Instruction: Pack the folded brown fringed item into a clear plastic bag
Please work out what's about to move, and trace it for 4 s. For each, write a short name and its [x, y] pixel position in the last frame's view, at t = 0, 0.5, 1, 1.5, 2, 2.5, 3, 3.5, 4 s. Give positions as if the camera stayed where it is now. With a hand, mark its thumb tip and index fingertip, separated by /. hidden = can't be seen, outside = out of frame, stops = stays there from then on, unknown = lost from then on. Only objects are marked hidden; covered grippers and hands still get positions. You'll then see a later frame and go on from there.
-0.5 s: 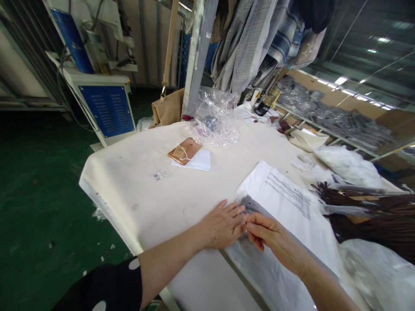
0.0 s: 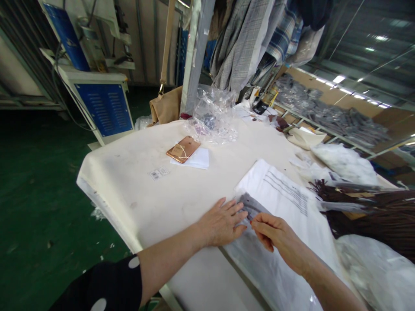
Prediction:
clear plastic bag with folded gray item: [281, 235] [281, 235] [281, 235] [281, 235] [281, 235] [281, 235] [281, 235] [276, 237] [275, 223]
left hand: [246, 227]/[248, 213] [248, 229]/[248, 214] [248, 229]/[247, 211] [244, 222]/[247, 210] [245, 231]/[243, 233] [247, 235]/[247, 236] [262, 241]/[264, 239] [240, 229]/[246, 234] [234, 225]/[238, 216]
right hand: [252, 222]/[258, 235] [258, 221]/[265, 228] [257, 217]/[258, 225] [243, 222]/[246, 233] [274, 225]/[274, 236] [284, 239]/[282, 252] [282, 244]/[275, 253] [262, 233]/[265, 239] [263, 227]/[256, 223]

